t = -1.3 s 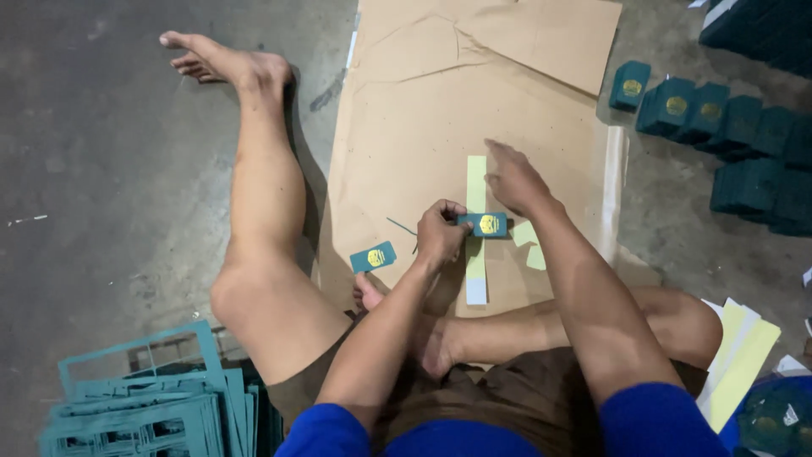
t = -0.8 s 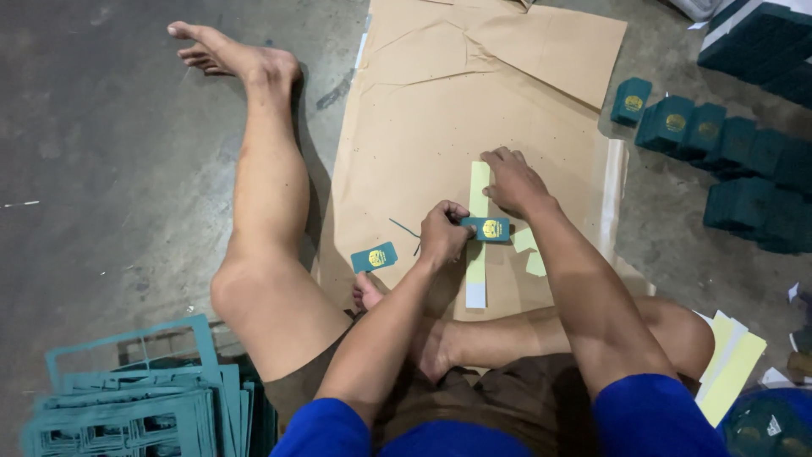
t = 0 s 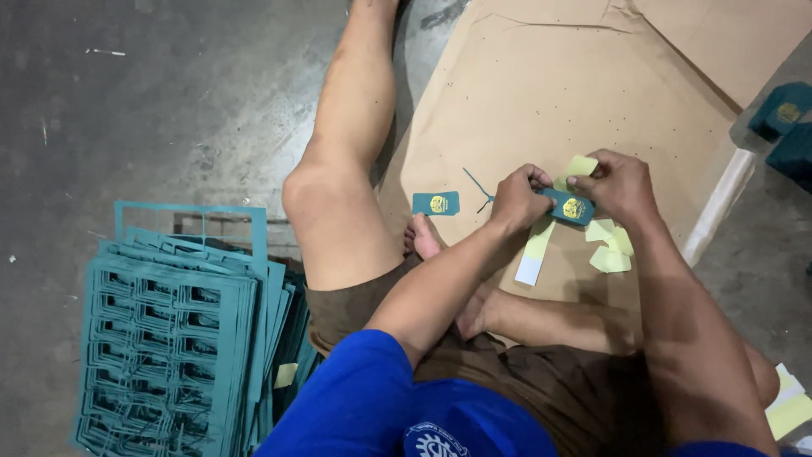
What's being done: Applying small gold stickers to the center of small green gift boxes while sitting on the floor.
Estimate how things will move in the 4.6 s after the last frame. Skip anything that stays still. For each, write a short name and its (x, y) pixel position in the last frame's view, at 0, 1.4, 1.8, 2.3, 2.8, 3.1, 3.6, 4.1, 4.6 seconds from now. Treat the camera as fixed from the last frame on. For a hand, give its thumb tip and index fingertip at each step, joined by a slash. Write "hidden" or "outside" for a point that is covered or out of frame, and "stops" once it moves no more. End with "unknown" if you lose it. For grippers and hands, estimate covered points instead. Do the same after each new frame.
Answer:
thin stack of green tags with gold emblem: (435, 203) (458, 233) (597, 206) (592, 204) (579, 203) (577, 202) (578, 204) (571, 198) (571, 200)
left hand: (552, 202)/(546, 186) (544, 193)/(545, 178) (547, 194)/(552, 183) (564, 216)/(567, 190) (566, 218)/(579, 180) (564, 215)/(571, 182) (563, 220)/(575, 179) (553, 201)/(540, 186) (556, 198)/(551, 186)
right hand: (571, 184)/(581, 170) (492, 257)/(497, 249) (607, 222)/(612, 207) (614, 214)/(624, 196) (599, 214)/(609, 195) (592, 225)/(604, 198) (594, 226)/(605, 203) (605, 216)/(609, 213) (598, 215)/(603, 213)

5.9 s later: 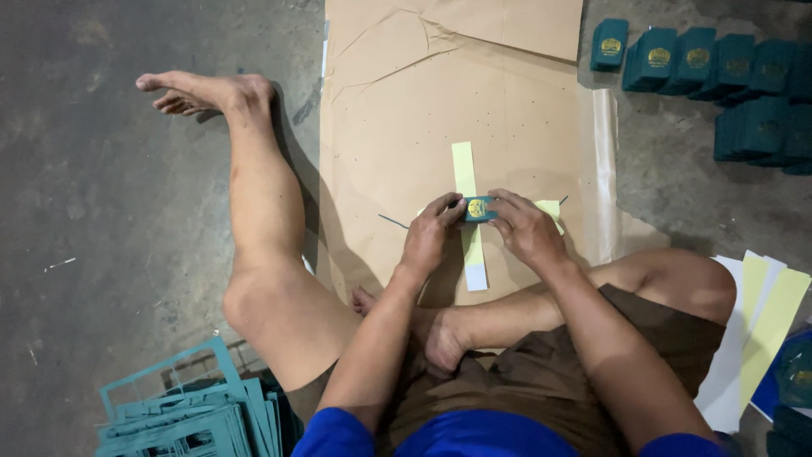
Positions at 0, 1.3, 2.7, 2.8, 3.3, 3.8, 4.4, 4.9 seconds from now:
yellow and white paper strip: (471, 225) (471, 225) (467, 229) (467, 230) (467, 232) (468, 235) (467, 240) (470, 242)
left hand: (450, 226)/(465, 200) (461, 209)/(452, 199) (456, 209)/(447, 198) (455, 209)/(446, 195) (455, 208)/(453, 196) (455, 213)/(457, 205) (455, 218)/(461, 209) (457, 233)/(467, 218)
right hand: (492, 224)/(490, 206) (485, 226)/(488, 207) (464, 187)/(463, 177) (466, 195)/(469, 188) (469, 207)/(477, 203) (483, 208)/(479, 202) (484, 224)/(474, 223) (491, 225)/(479, 223)

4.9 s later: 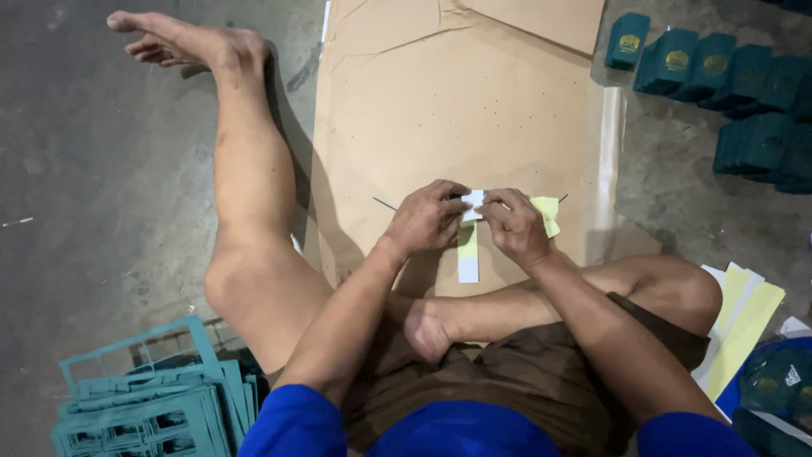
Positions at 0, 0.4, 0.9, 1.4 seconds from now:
right hand: (492, 213)/(480, 210) (487, 218)/(481, 209) (475, 219)/(475, 218) (475, 218)/(476, 216)

